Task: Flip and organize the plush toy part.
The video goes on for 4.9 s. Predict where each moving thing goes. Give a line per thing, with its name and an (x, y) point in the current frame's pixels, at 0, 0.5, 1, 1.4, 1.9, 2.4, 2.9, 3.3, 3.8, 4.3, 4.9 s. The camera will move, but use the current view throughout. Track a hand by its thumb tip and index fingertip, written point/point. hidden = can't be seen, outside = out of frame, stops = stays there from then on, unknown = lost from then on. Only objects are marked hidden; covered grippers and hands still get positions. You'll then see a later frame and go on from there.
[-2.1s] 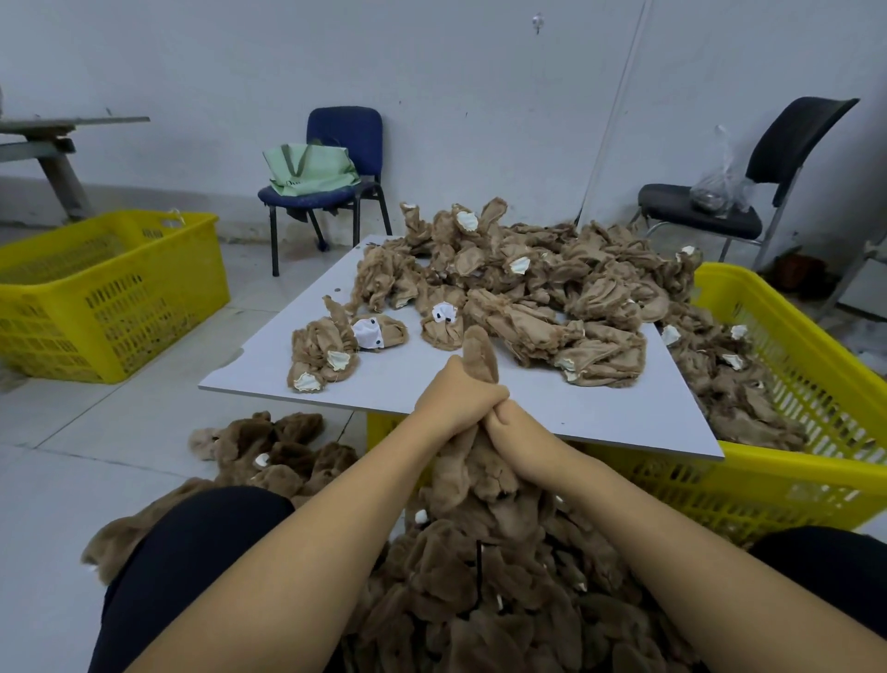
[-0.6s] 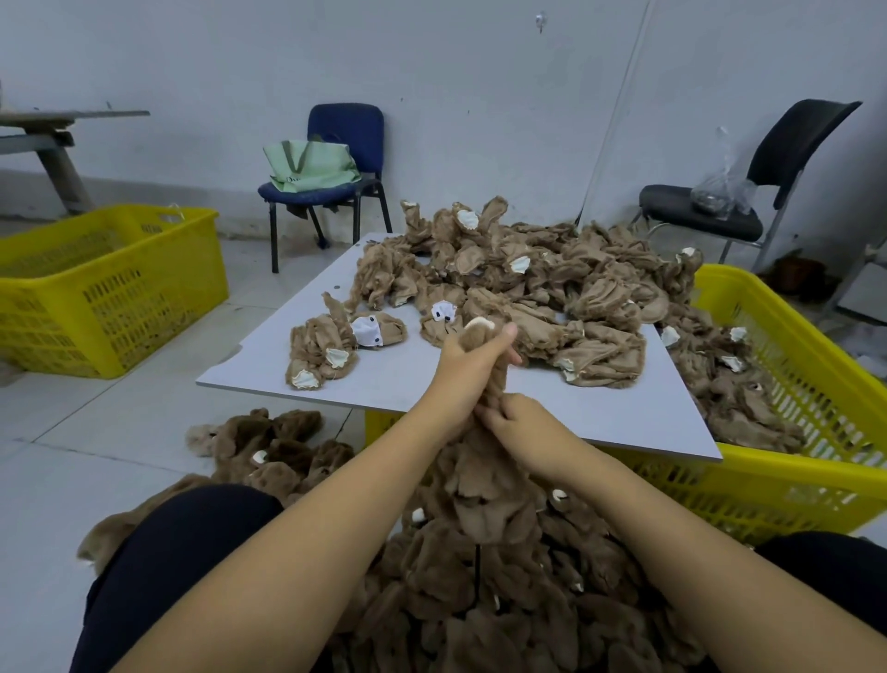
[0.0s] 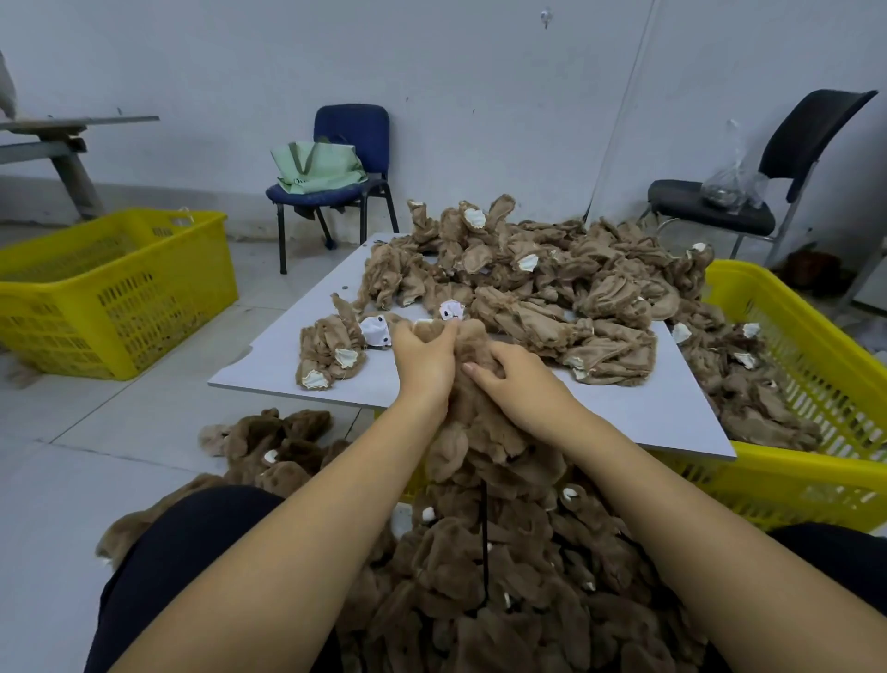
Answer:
brown plush toy skin: (478, 413) (492, 416) (505, 407) (514, 412) (516, 421) (524, 436) (519, 427) (520, 434) (536, 449) (525, 420) (513, 371)
left hand: (454, 320)/(437, 325) (491, 340)/(488, 350) (476, 334)/(483, 348) (487, 332)/(490, 353) (509, 352)/(493, 373) (503, 361)/(499, 385) (497, 328)/(498, 368) (502, 334)/(501, 382) (506, 359)/(534, 377) (498, 354)/(506, 382) (492, 356)/(487, 341)
right hand: (460, 361)/(476, 376) (487, 406)/(528, 400) (502, 346)/(494, 336) (494, 363)/(507, 329) (509, 360)/(518, 380) (509, 344)/(497, 372) (510, 337)/(495, 363) (507, 339)/(487, 366) (508, 333)/(475, 359) (498, 354)/(497, 384) (492, 333)/(518, 296)

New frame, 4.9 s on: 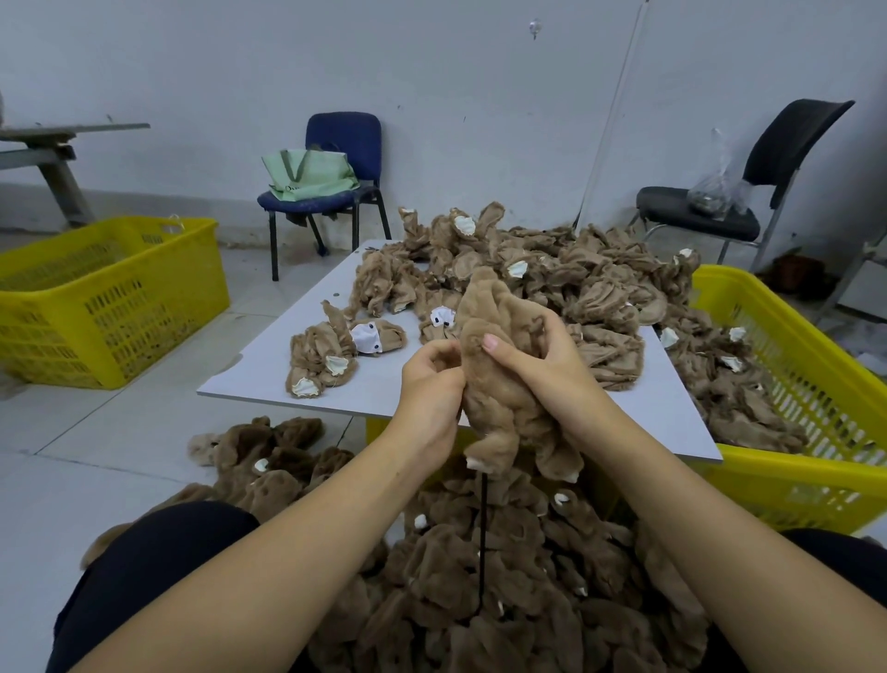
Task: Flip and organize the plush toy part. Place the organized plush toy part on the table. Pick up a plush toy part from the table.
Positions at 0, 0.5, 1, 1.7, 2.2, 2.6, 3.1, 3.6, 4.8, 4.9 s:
brown plush toy skin: (502, 377) (507, 416) (511, 394) (514, 430) (510, 438) (517, 464) (515, 473) (519, 467) (496, 482) (503, 468)
left hand: (481, 363)/(476, 348) (478, 395)/(503, 382) (483, 360)/(506, 330) (487, 346)/(491, 360) (509, 364)/(504, 332) (530, 377)/(527, 375) (517, 375)/(514, 383) (501, 343)/(525, 341) (517, 358)/(522, 389) (518, 337)/(529, 369)
right hand: (480, 340)/(506, 303) (465, 374)/(465, 334) (471, 340)/(475, 322) (477, 363)/(493, 382) (486, 374)/(500, 384) (491, 407)/(490, 388) (540, 387)/(533, 345) (504, 349)/(495, 351) (511, 413)/(512, 432) unknown

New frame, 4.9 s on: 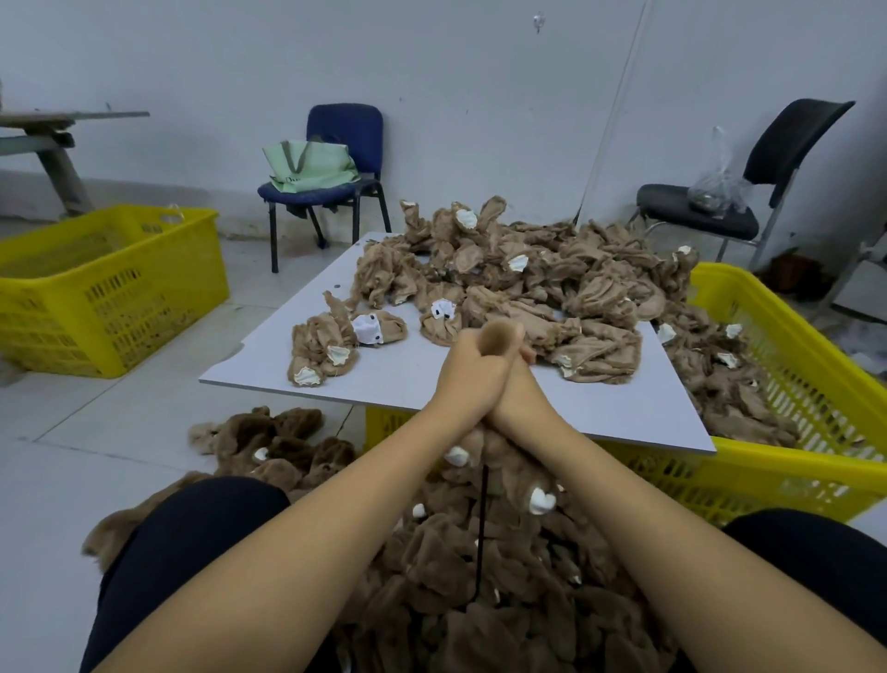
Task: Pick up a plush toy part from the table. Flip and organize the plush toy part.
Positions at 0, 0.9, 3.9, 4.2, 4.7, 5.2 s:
brown plush toy skin: (502, 455) (497, 470) (479, 383) (491, 389) (491, 368) (496, 385)
left hand: (519, 328)/(529, 359) (508, 350)/(514, 386) (432, 268)/(481, 324) (450, 290)/(474, 333) (455, 365)/(452, 342) (467, 410)/(475, 385)

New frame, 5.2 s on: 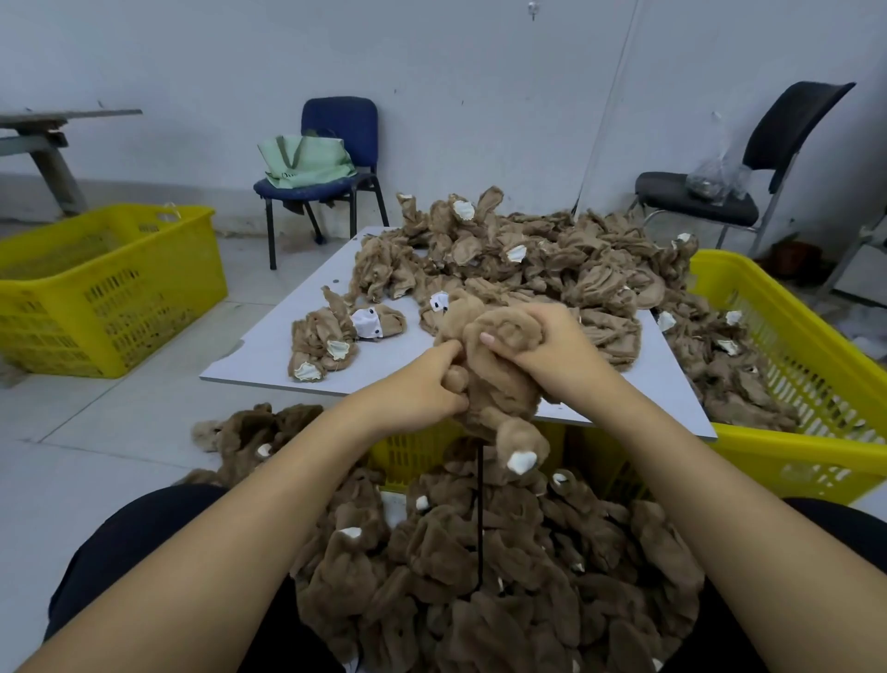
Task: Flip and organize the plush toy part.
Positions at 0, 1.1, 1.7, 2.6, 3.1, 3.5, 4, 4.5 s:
brown plush toy skin: (496, 375) (493, 384) (489, 443) (465, 361) (498, 340) (414, 317) (461, 509) (461, 509)
left hand: (468, 400)/(475, 375) (481, 338)/(462, 363) (500, 364)/(480, 401) (436, 291)/(440, 290) (494, 345)/(489, 292) (403, 309)/(396, 291) (489, 347)/(484, 320) (497, 348)/(489, 337)
right hand: (485, 337)/(490, 336) (466, 372)/(469, 348) (482, 411)/(487, 419) (494, 332)/(468, 329) (485, 337)/(481, 319) (485, 318)/(463, 339) (511, 348)/(497, 311) (507, 349)/(516, 341)

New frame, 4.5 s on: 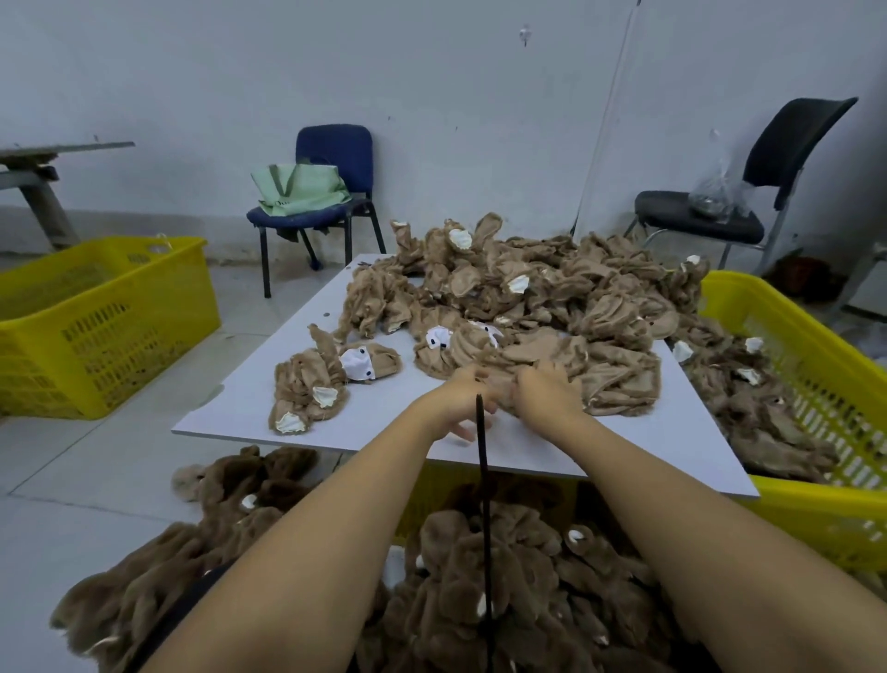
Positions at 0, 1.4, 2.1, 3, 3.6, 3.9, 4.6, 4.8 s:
brown plush toy skin: (510, 358) (485, 359) (460, 306) (463, 314) (510, 284) (502, 304) (502, 300) (493, 303)
left hand: (501, 396)/(493, 381) (429, 331)/(466, 303) (452, 347)/(439, 347) (446, 362)/(453, 336) (480, 333)/(468, 340) (481, 337)/(456, 325) (489, 349)/(480, 340) (464, 358)/(457, 359)
right hand: (512, 392)/(522, 383) (513, 333)/(497, 342) (493, 334)/(479, 335) (484, 327)/(483, 337) (492, 358)/(480, 318) (482, 348)/(492, 353) (504, 306)/(501, 292) (490, 306)/(485, 290)

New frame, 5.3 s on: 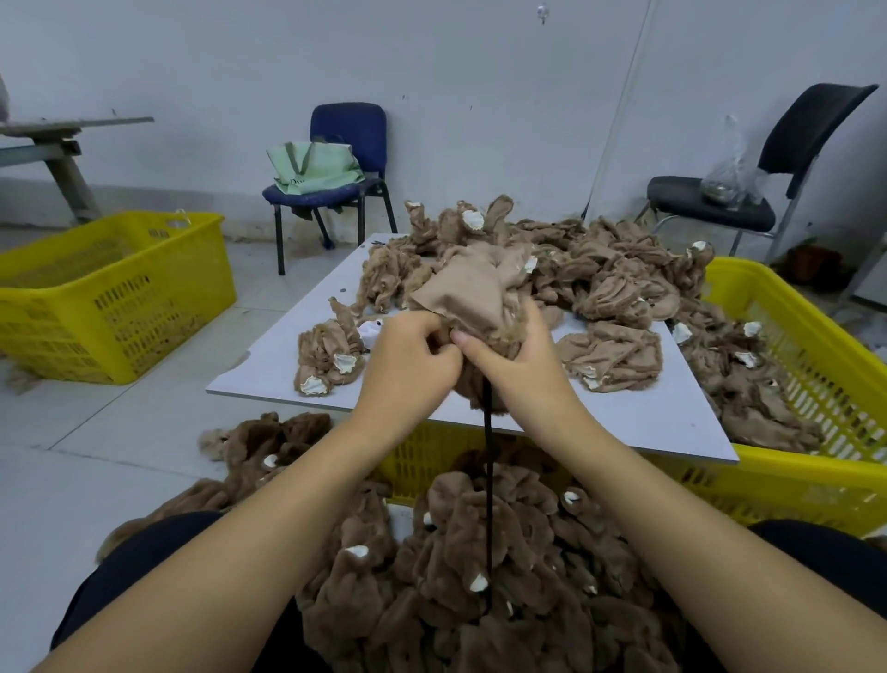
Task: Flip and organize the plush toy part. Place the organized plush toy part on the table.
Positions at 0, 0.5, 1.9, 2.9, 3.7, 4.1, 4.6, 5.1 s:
brown plush toy skin: (478, 305) (509, 287) (474, 305) (495, 334) (495, 344) (501, 347) stops
left hand: (448, 348)/(443, 363) (500, 339)/(495, 335) (485, 374)/(472, 375) (522, 353)/(501, 326) (508, 380)/(489, 346) (511, 380)/(504, 331) (523, 372)/(501, 326) (520, 376)/(497, 334)
right hand: (456, 330)/(477, 297) (489, 298)/(503, 290) (458, 340)/(479, 304) (457, 381)/(470, 328) (489, 350)/(512, 376) (507, 357)/(483, 351) (513, 369)/(497, 354) (503, 312)/(517, 270)

